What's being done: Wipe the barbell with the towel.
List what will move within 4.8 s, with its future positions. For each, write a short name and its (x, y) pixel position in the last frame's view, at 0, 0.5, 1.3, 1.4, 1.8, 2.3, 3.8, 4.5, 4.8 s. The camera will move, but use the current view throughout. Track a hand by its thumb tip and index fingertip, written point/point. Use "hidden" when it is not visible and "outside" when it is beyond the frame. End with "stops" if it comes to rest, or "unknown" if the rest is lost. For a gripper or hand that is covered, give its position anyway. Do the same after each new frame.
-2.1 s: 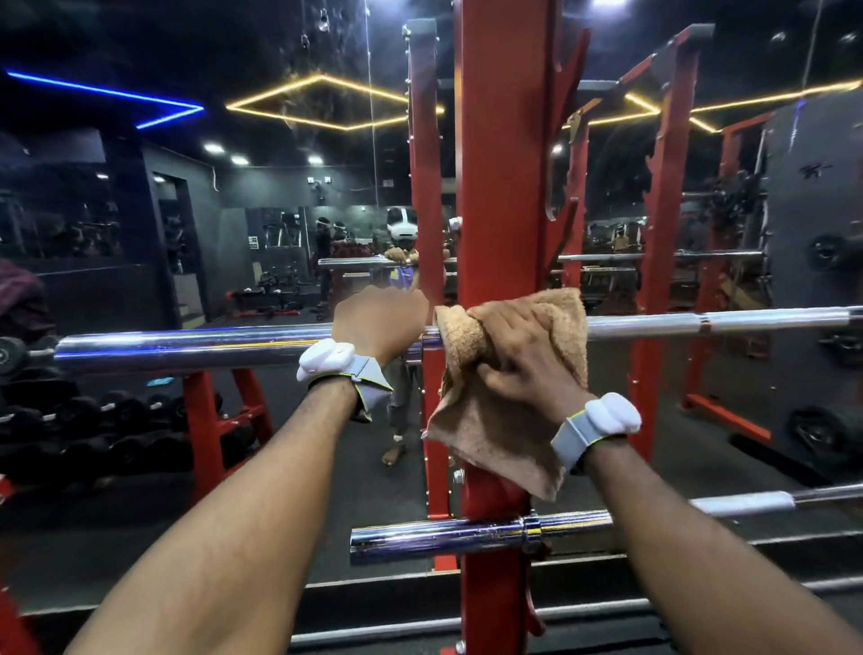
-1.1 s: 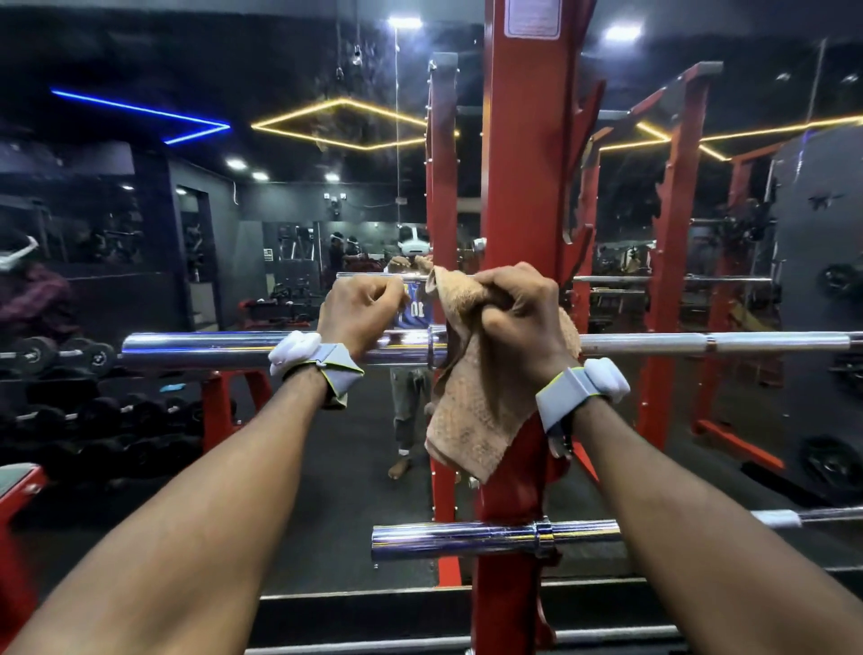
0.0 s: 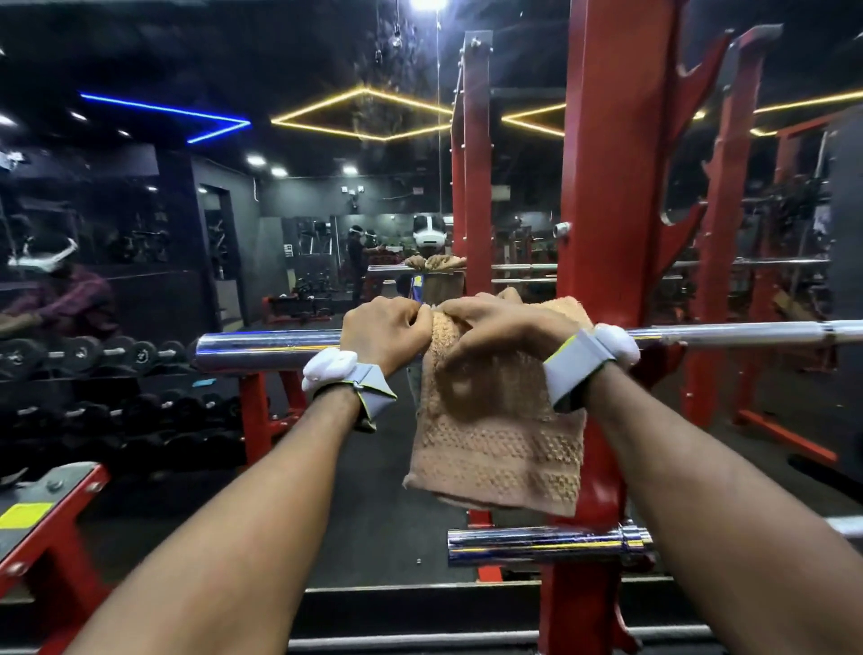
tan towel: (499, 405) (509, 404) (497, 408) (500, 393) (486, 412) (475, 407) (419, 403) (406, 404) (384, 409)
left hand: (424, 305)/(405, 326) (432, 305)/(407, 331) (433, 304)/(408, 327) (431, 303)/(408, 327) (432, 301)/(410, 323) (427, 298)/(408, 320) (341, 311)/(309, 336) (315, 309)/(294, 334) (263, 301)/(267, 328)
right hand: (434, 351)/(435, 327) (444, 299)/(480, 327) (458, 317)/(482, 335) (450, 307)/(474, 328) (456, 321)/(475, 336) (439, 318)/(456, 336) (365, 312)/(387, 335) (340, 307)/(362, 328) (324, 314)/(354, 338)

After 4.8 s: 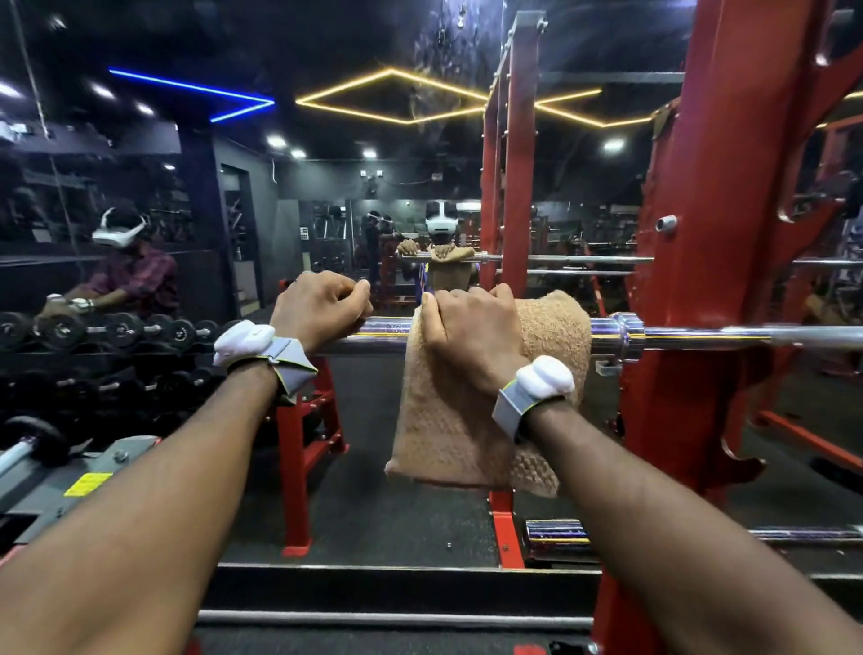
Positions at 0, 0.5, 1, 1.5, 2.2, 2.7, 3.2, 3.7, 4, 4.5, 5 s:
tan towel: (483, 398) (452, 401) (416, 395) (367, 389) (435, 395) (408, 380) (386, 384) (412, 376) (385, 379) (455, 385) (453, 378)
left hand: (364, 286)/(363, 313) (337, 282)/(363, 295) (330, 275)/(365, 294) (312, 269)/(345, 280) (334, 279)/(359, 299) (337, 280)/(354, 286) (323, 273)/(342, 283) (321, 273)/(342, 282) (317, 273)/(332, 286) (346, 293)/(363, 311) (342, 290)/(363, 298)
right hand: (429, 301)/(448, 326) (402, 299)/(423, 330) (361, 292)/(380, 306) (316, 293)/(332, 301) (376, 325)/(412, 321) (356, 305)/(370, 319) (325, 347)/(346, 314) (375, 363)/(367, 308) (335, 366)/(335, 305) (420, 364)/(424, 317) (403, 369)/(402, 315)

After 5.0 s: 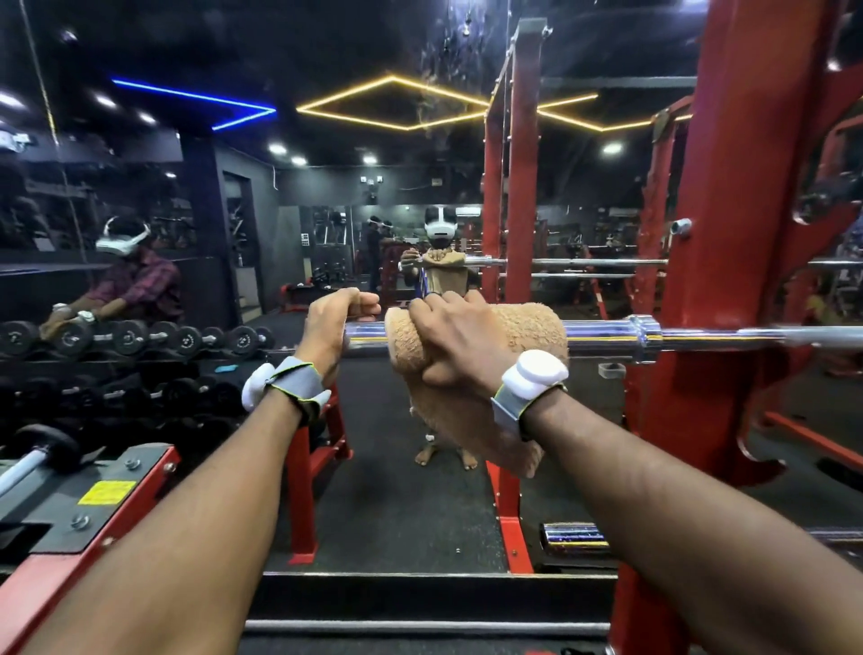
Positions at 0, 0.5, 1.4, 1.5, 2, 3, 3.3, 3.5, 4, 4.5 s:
tan towel: (472, 381) (448, 386) (640, 397) (641, 398) (630, 384) (581, 580) (558, 605) (570, 643) outside (617, 582)
left hand: (360, 296)/(381, 303) (373, 298)/(366, 320) (575, 301)/(551, 320) (571, 303)/(554, 320) (578, 306)/(560, 317) (628, 484)/(604, 464) (604, 504)/(584, 480) (574, 516)/(560, 498) (572, 584)/(581, 553) (584, 562)/(594, 533)
right hand: (422, 373)/(420, 319) (405, 368)/(399, 319) (597, 365)/(603, 320) (598, 361)/(611, 321) (616, 376)/(601, 321) (625, 506)/(600, 460) (616, 545)/(601, 529) (603, 575)/(617, 582) (613, 541)/(608, 553) (639, 529)/(639, 527)

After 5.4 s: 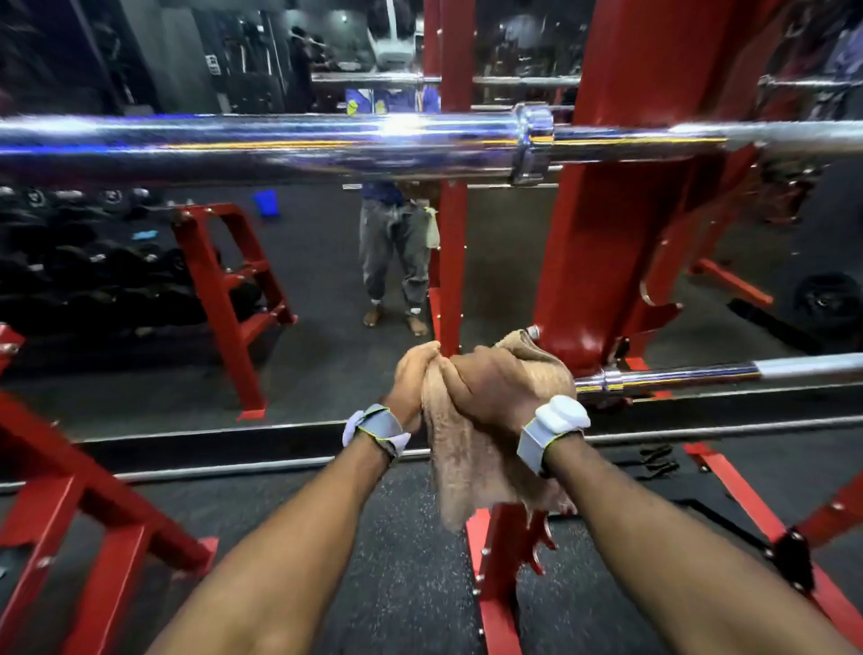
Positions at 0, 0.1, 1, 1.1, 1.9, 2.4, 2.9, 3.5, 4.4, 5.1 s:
tan towel: (492, 432) (495, 432) (481, 426) (485, 428) (473, 417) (472, 416) (497, 395) (496, 397) (493, 416) (490, 403)
left hand: (446, 349)/(447, 362) (446, 349)/(448, 363) (451, 351)/(458, 363) (453, 353)/(459, 364) (439, 355)/(482, 365) (425, 350)/(457, 358) (436, 356)/(457, 363) (440, 351)/(454, 359) (436, 356)/(460, 363) (434, 351)/(451, 357)
right hand: (450, 365)/(461, 379) (455, 371)/(460, 370) (436, 417)/(436, 386) (436, 414)/(440, 378) (433, 415)/(424, 389) (423, 357)/(426, 365) (435, 382)/(442, 380) (430, 376)/(439, 383) (455, 363)/(466, 373) (433, 393)/(440, 384)

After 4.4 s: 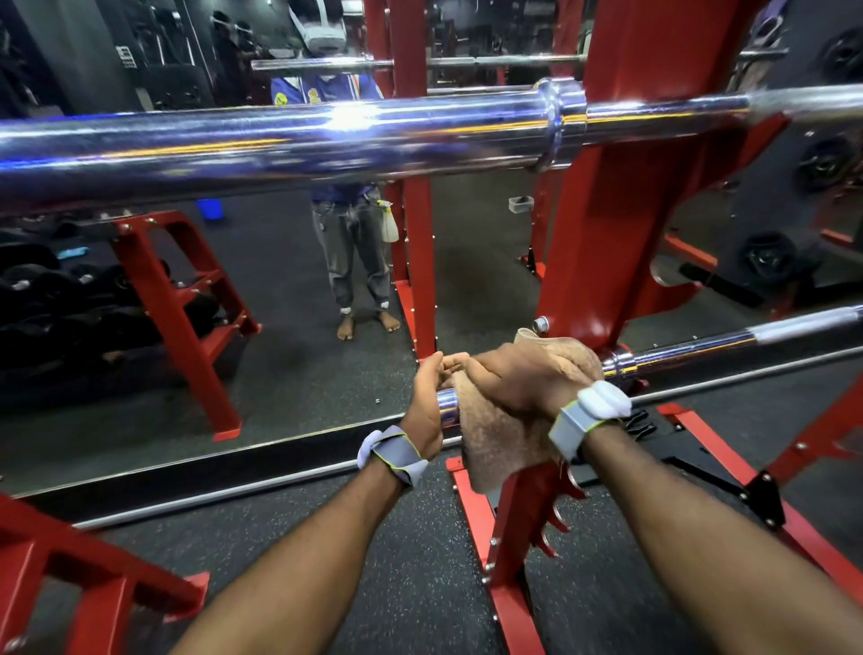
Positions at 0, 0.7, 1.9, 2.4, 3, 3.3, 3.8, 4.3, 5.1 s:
tan towel: (512, 416) (513, 405) (519, 402) (538, 390) (547, 409) (541, 417) (542, 419) (560, 420) (600, 411)
left hand: (441, 359)/(469, 365) (439, 355)/(459, 359) (458, 361)/(465, 359) (502, 361)/(510, 359) (522, 370)/(519, 367) (534, 383)/(537, 362) (533, 365)/(544, 358) (521, 341)/(533, 340) (548, 356)/(550, 365)
right hand: (467, 366)/(477, 375) (452, 402)/(455, 390) (479, 429)/(476, 390) (530, 429)/(507, 373) (547, 369)/(554, 343) (584, 373)/(598, 368) (532, 377)/(534, 357) (534, 376)/(555, 354) (596, 372)/(606, 337)

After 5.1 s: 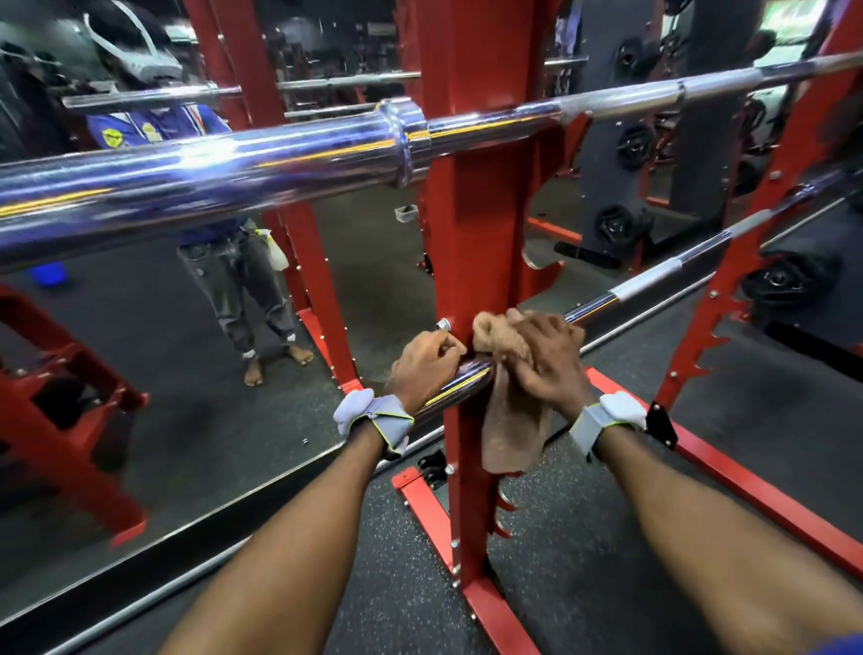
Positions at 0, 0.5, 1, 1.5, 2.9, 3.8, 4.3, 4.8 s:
tan towel: (512, 392) (499, 397) (485, 409) (472, 418) (569, 360) (560, 337) (569, 351) (578, 325)
left hand: (456, 353)/(460, 361) (455, 356)/(456, 359) (454, 357)/(449, 365) (455, 358)/(457, 360) (518, 334)/(515, 330) stops
right hand: (501, 357)/(502, 324) (479, 372)/(487, 334) (489, 380)/(500, 355) (478, 373)/(498, 363) (541, 346)/(528, 315) (567, 281)/(552, 275) (551, 301)/(539, 289) (545, 356)/(529, 333)

